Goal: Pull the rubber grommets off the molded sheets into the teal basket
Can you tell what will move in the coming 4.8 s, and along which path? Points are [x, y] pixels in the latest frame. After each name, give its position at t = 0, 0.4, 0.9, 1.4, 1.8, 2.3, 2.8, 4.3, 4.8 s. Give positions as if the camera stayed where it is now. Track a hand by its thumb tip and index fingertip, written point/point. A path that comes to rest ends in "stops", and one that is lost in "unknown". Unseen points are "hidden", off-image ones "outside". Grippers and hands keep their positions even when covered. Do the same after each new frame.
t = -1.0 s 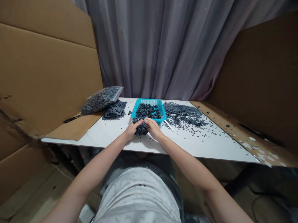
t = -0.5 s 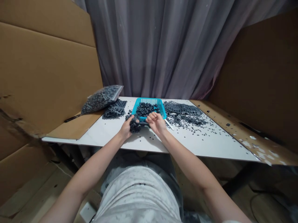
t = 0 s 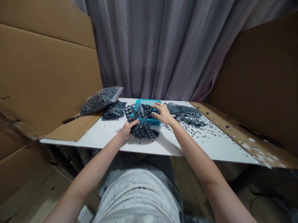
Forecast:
black molded rubber grommet sheet: [141, 123] [134, 125] [144, 150] [141, 161] [123, 154] [134, 148] [135, 139] [135, 146] [132, 148]
left hand: [139, 119]/[138, 122] [137, 107]/[137, 108] [117, 177]/[130, 142] [143, 140]/[145, 141] [125, 130]/[127, 131] [137, 137]/[137, 129] [136, 133]/[138, 127] [142, 127]/[143, 123] [141, 123]/[140, 123]
right hand: [152, 113]/[151, 109] [141, 122]/[144, 109] [159, 130]/[156, 128] [145, 142]/[138, 120] [144, 160]/[137, 136] [139, 127]/[140, 125] [137, 129]/[149, 121] [140, 133]/[145, 132] [141, 126]/[144, 129]

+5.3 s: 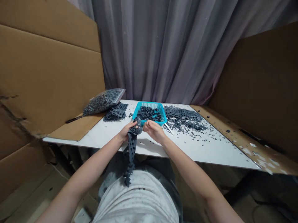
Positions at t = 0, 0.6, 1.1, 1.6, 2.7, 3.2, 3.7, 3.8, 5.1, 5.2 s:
black molded rubber grommet sheet: [132, 149] [135, 148] [136, 145] [137, 145] [133, 147] [133, 146] [136, 144] stops
right hand: [148, 121]/[149, 127] [154, 117]/[151, 125] [159, 113]/[154, 122] [156, 118]/[156, 117] [140, 124]/[143, 129] [141, 122]/[143, 127] [139, 128]/[144, 128] [139, 128]/[145, 129] [151, 117]/[152, 121] [152, 119]/[152, 122]

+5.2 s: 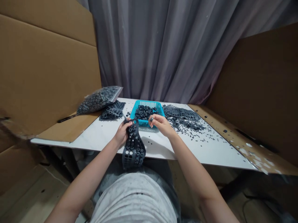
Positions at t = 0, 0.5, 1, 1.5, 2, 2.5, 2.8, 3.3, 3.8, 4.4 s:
black molded rubber grommet sheet: [134, 146] [135, 145] [134, 146] [122, 124] [122, 129] stops
white pointed stick tool: [168, 129] [168, 129] [168, 129] [168, 129] [168, 129] [166, 124] [168, 120] [182, 125] [172, 146] [169, 135]
small black rubber grommet: [152, 120] [153, 123] [149, 124] [149, 126] [142, 138] stops
left hand: [133, 123]/[130, 121] [135, 124]/[132, 121] [134, 123]/[133, 116] [122, 108]/[117, 100] [143, 141]/[144, 138] [141, 138]/[140, 137] [141, 139]/[141, 137] [144, 138]/[146, 138] [144, 139]/[146, 143] [144, 140]/[143, 136]
right hand: [152, 121]/[151, 124] [151, 127]/[150, 126] [152, 123]/[145, 128] [149, 128]/[142, 127] [143, 143]/[139, 135] [164, 125]/[165, 124] [168, 123]/[166, 118] [178, 122]/[172, 122] [160, 140]/[160, 143] [158, 136]/[157, 139]

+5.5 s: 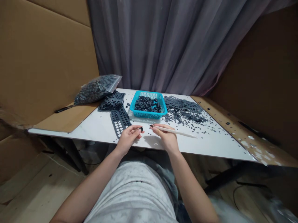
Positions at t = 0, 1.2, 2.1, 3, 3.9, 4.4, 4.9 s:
white pointed stick tool: [173, 131] [165, 140] [167, 141] [167, 143] [167, 145] [169, 139] [169, 139]
left hand: [142, 129]/[141, 127] [142, 129]/[140, 130] [144, 131]/[144, 134] [145, 131]/[144, 134] [144, 131]/[144, 136] stops
right hand: [152, 127]/[152, 126] [146, 131]/[147, 132] [148, 131]/[149, 132] [148, 132]/[149, 133] [148, 133]/[147, 134] [150, 132]/[150, 133] [149, 133]/[149, 134]

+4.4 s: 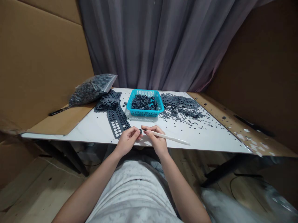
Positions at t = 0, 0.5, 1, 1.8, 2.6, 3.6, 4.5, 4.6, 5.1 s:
white pointed stick tool: [166, 137] [166, 137] [165, 139] [164, 141] [165, 141] [164, 145] [165, 142] [165, 141] [165, 144]

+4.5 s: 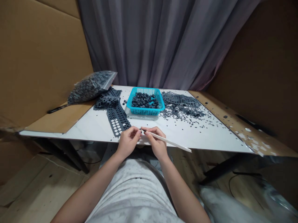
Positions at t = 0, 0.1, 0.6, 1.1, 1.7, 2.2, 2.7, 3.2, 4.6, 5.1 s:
left hand: [141, 131]/[141, 134] [141, 131]/[141, 134] [141, 131]/[141, 134] [142, 131]/[142, 134] [142, 131]/[142, 134] [142, 131]/[142, 135] [141, 130]/[142, 134] [142, 131]/[142, 134] [140, 132]/[139, 140] [139, 130]/[140, 138]
right hand: [146, 131]/[147, 133] [145, 131]/[146, 133] [146, 132]/[145, 133] [146, 131]/[146, 132] [146, 132]/[146, 133] [146, 132]/[146, 133] [145, 132]/[146, 133] [145, 132]/[146, 133] [149, 137]/[149, 138] [147, 135]/[148, 136]

